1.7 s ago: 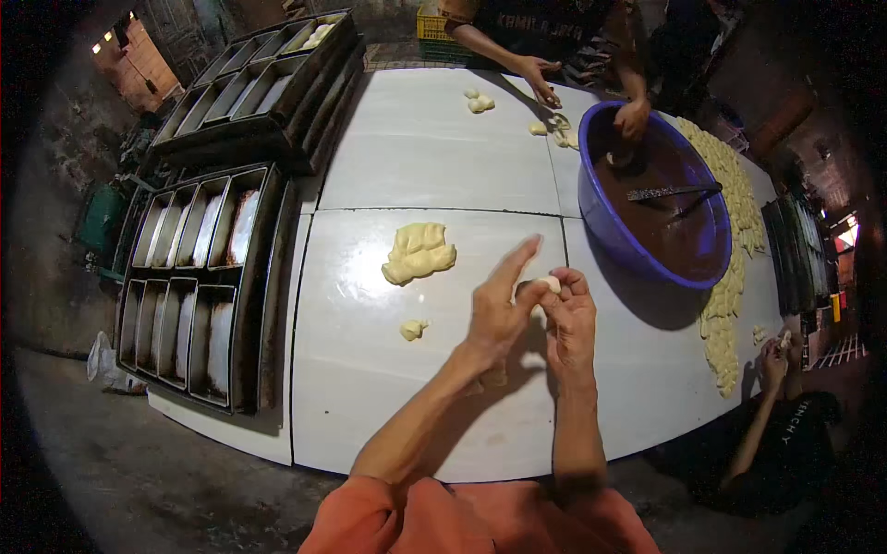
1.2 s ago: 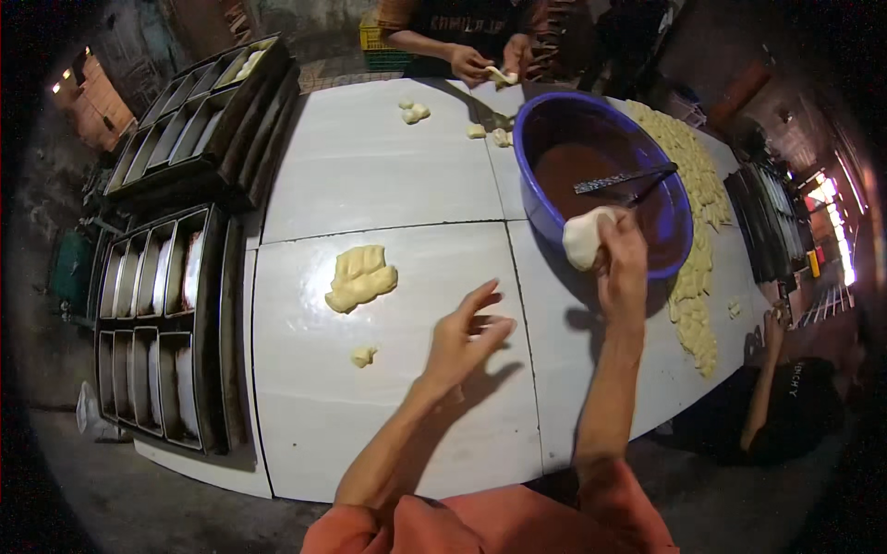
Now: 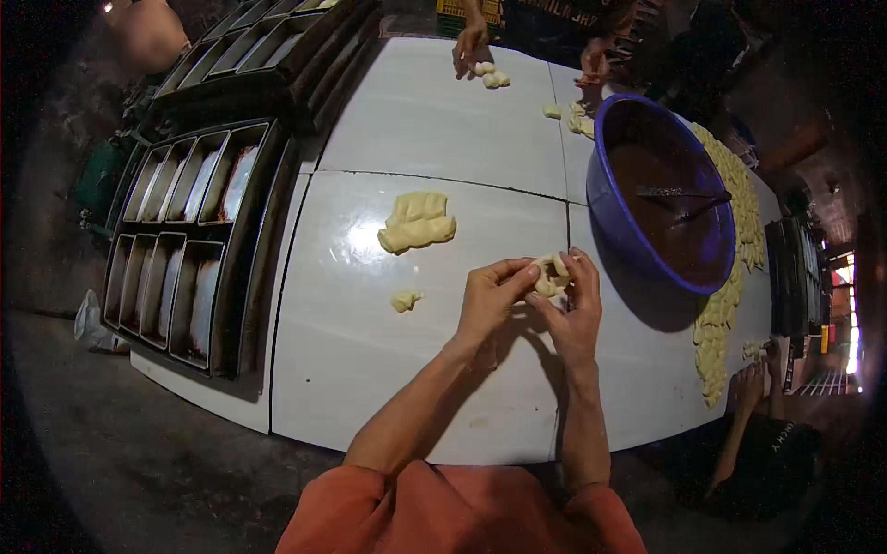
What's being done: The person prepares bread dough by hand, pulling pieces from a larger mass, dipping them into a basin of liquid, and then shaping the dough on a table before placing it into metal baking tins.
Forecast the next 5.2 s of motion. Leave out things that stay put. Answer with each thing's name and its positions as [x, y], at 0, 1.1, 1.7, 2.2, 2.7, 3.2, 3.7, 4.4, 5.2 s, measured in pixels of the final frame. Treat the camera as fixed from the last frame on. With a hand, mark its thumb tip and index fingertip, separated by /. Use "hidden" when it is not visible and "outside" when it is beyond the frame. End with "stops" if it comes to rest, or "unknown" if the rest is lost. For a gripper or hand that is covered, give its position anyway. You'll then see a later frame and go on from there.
small filled dough piece: [550, 276] [517, 311] [512, 360] [506, 346] stops
small filled dough piece: hidden hidden hidden hidden [485, 237] [522, 276] [568, 294] [627, 224] [539, 259]
left hand: [533, 267]/[537, 266] [520, 312]/[523, 298] [486, 370]/[490, 333] [436, 296]/[429, 275] [426, 243]/[426, 224] [513, 290]/[508, 265] [591, 310]/[566, 243] [536, 305]/[536, 295] [528, 258]/[529, 254]
right hand: [537, 288]/[561, 256] [524, 288]/[534, 288] [524, 355]/[517, 350] [487, 273]/[493, 264] [494, 240]/[500, 234] [526, 279]/[527, 267] [582, 284]/[578, 267] [619, 232]/[616, 228] [530, 277]/[541, 243]

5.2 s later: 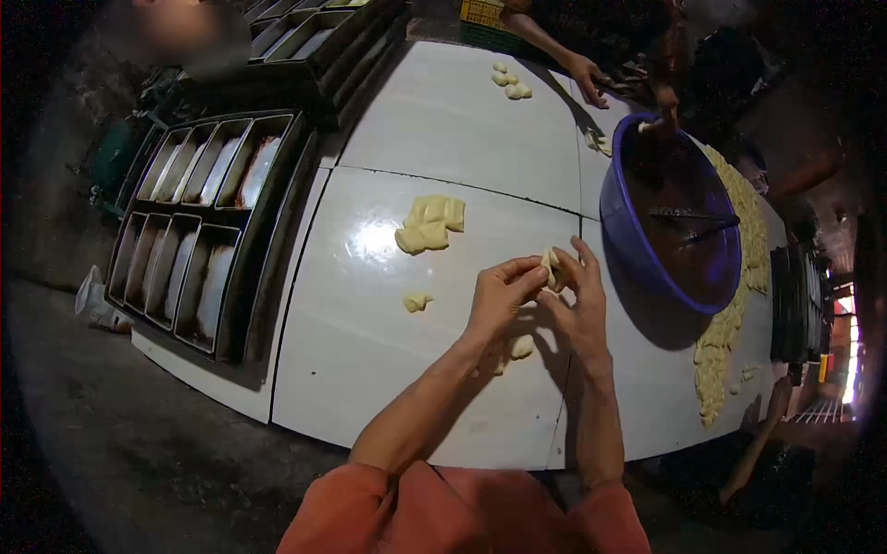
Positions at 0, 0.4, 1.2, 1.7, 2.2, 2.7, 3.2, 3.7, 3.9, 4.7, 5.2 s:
small filled dough piece: [552, 269] [543, 281] [538, 303] [532, 316] [525, 341] [518, 339] stops
small filled dough piece: hidden hidden hidden hidden hidden hidden [462, 217] [532, 254] [511, 263] [507, 336] [559, 302]
left hand: [541, 268]/[542, 264] [540, 257]/[539, 257] [537, 294]/[543, 283] [522, 312]/[509, 292] [524, 364]/[518, 317] [445, 295]/[439, 269] [442, 233]/[437, 200] [477, 262]/[462, 226] [510, 285]/[498, 257] [424, 277]/[430, 274] [448, 312]/[415, 251]
right hand: [542, 286]/[555, 253] [550, 275]/[545, 263] [546, 295]/[554, 286] [533, 325]/[533, 303] [529, 347]/[533, 326] [503, 300]/[512, 278] [464, 222]/[471, 220] [530, 252]/[537, 231] [512, 263]/[518, 243] [501, 340]/[499, 329] [549, 302]/[555, 289]

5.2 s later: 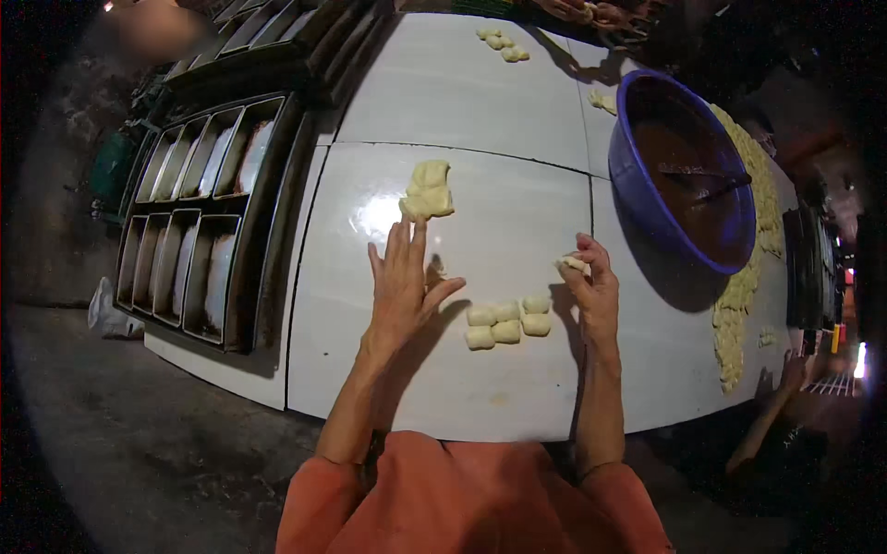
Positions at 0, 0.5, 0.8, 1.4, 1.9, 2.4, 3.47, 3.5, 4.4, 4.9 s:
small filled dough piece: [574, 265] [584, 276] [681, 195] [683, 205] [576, 238] [551, 251] [564, 302] [571, 308] [562, 316] [562, 316]
small filled dough piece: hidden hidden hidden hidden hidden hidden hidden hidden [444, 199] [535, 230]
left hand: [460, 281]/[421, 219] [609, 306]/[585, 228] [573, 274]/[565, 235] [606, 267]/[604, 251] [551, 223]/[554, 225] [552, 227]/[547, 223] [543, 276]/[534, 254] [537, 275]/[525, 248] [419, 215]/[432, 186] [420, 212]/[426, 179]
right hand: [564, 265]/[569, 251] [611, 253]/[597, 248] [689, 186]/[686, 182] [691, 185]/[684, 181] [577, 255]/[583, 220] [552, 251]/[550, 235] [578, 311]/[579, 294] [584, 313]/[583, 298] [436, 205]/[457, 200] [547, 232]/[546, 214]

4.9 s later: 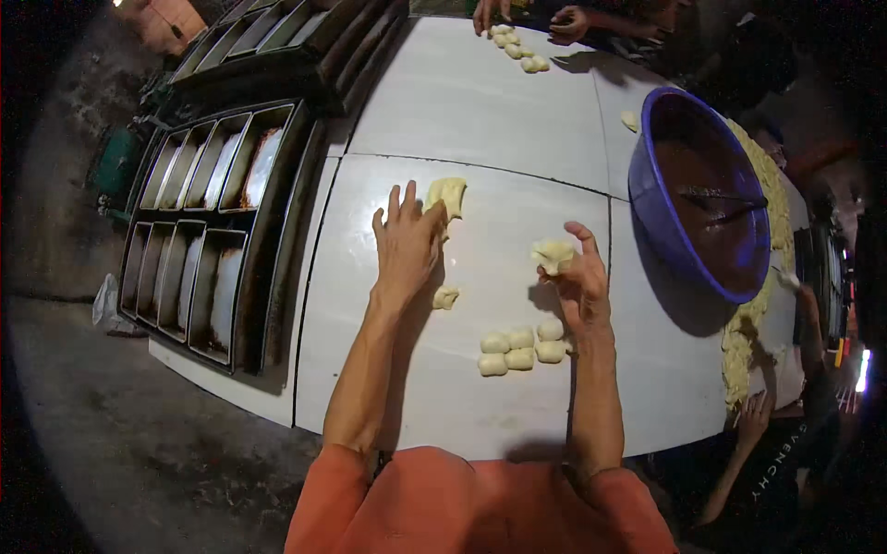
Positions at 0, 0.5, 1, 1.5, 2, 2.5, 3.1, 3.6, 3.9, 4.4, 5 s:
small filled dough piece: [553, 256] [551, 281] [621, 283] [641, 260] [659, 237] [555, 245] [551, 250] [554, 282] [578, 309] [571, 333] hidden
left hand: [434, 231]/[441, 197] [543, 297]/[533, 269] [640, 306]/[617, 245] [567, 307]/[563, 287] [610, 262]/[612, 260] [536, 240]/[532, 231] [554, 248]/[553, 241] [563, 289]/[564, 272] [568, 297]/[554, 264] [547, 352]/[562, 292] [509, 385]/[510, 317]
right hand: [565, 260]/[565, 240] [560, 281]/[566, 267] [657, 260]/[638, 261] [665, 249]/[664, 246] [684, 212]/[674, 208] [544, 267]/[564, 225] [546, 281]/[550, 251] [561, 266]/[567, 268] [579, 318]/[583, 293] [583, 332]/[574, 324] [543, 379]/[546, 316]

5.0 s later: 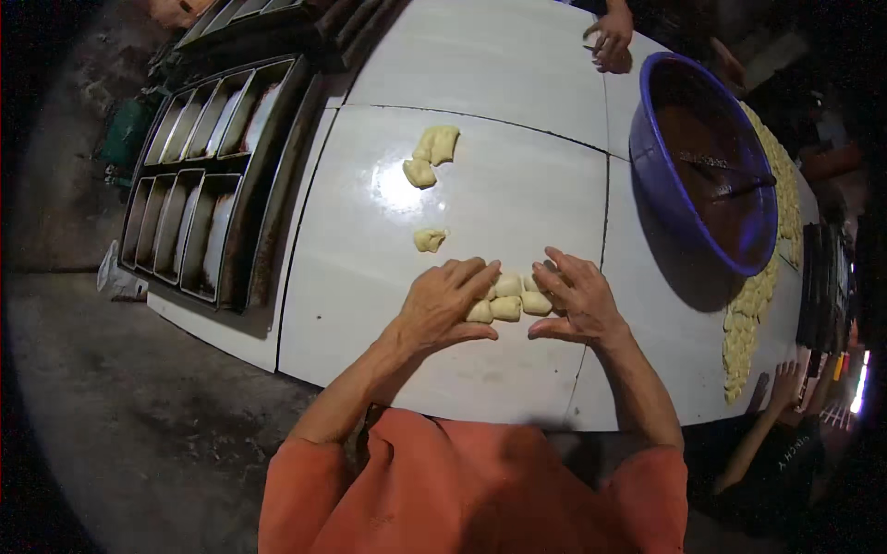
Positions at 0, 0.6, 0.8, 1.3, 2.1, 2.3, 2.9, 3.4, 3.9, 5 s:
large dough mass: [431, 154] [431, 154] [431, 154] [431, 154] [431, 154] [431, 154] [435, 146] [448, 169] [434, 168] hidden
cluster of shaped dough rolls: [510, 298] [508, 299] [448, 296] [221, 245] [215, 235] stops
small filled dough piece: hidden hidden hidden hidden hidden hidden hidden hidden [459, 167] [498, 183]
left hand: [495, 338]/[498, 265] [505, 306]/[504, 287] [453, 312]/[451, 281] [244, 255]/[223, 239] [222, 282]/[218, 265] [215, 287]/[205, 256] [423, 161]/[420, 127] [444, 159]/[444, 157] [436, 162]/[443, 140] [454, 175]/[457, 169]
right hand: [532, 335]/[537, 267] [521, 308]/[527, 282] [481, 308]/[476, 275] [240, 228]/[222, 223] [282, 163]/[276, 154] [420, 132]/[425, 130] [445, 142]/[458, 137] [453, 178]/[463, 160] [466, 144]/[465, 154] [498, 172]/[497, 173]

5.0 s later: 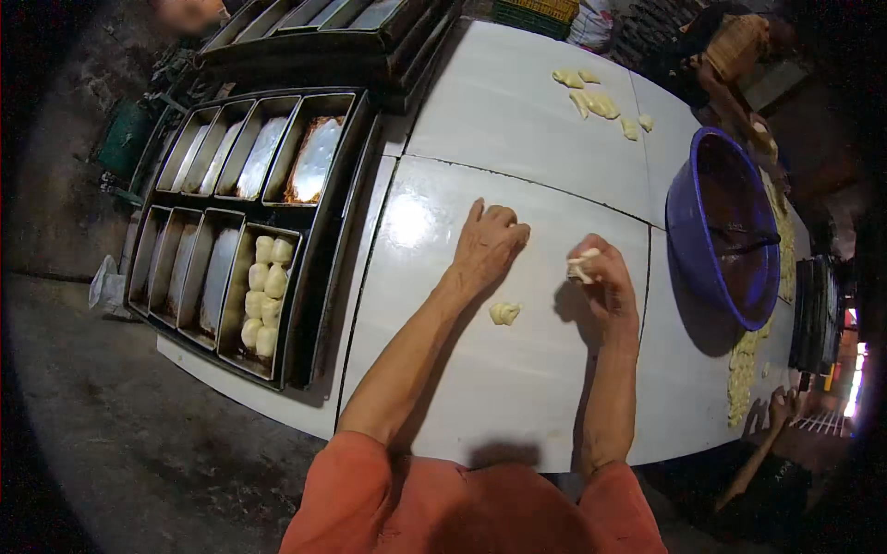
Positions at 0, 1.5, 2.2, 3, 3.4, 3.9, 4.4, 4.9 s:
large dough mass: hidden [501, 238] [501, 238] [501, 238] [501, 238] [501, 238] [501, 238] [515, 262]
small filled dough piece: [581, 266] [718, 256] [700, 287] [573, 304] [572, 297] [562, 322] [551, 354] [551, 354]
left hand: [520, 242]/[521, 236] [629, 322]/[621, 301] [662, 301]/[662, 297] [579, 278]/[580, 276] [570, 300]/[573, 287] [567, 320]/[564, 307] [500, 289]/[477, 263] [499, 275]/[485, 247]
right hand: [583, 256]/[579, 255] [717, 249]/[713, 243] [719, 267]/[710, 263] [582, 292]/[576, 284] [575, 311]/[581, 291] [570, 299]/[570, 309] [564, 309]/[562, 295] [543, 249]/[547, 243]

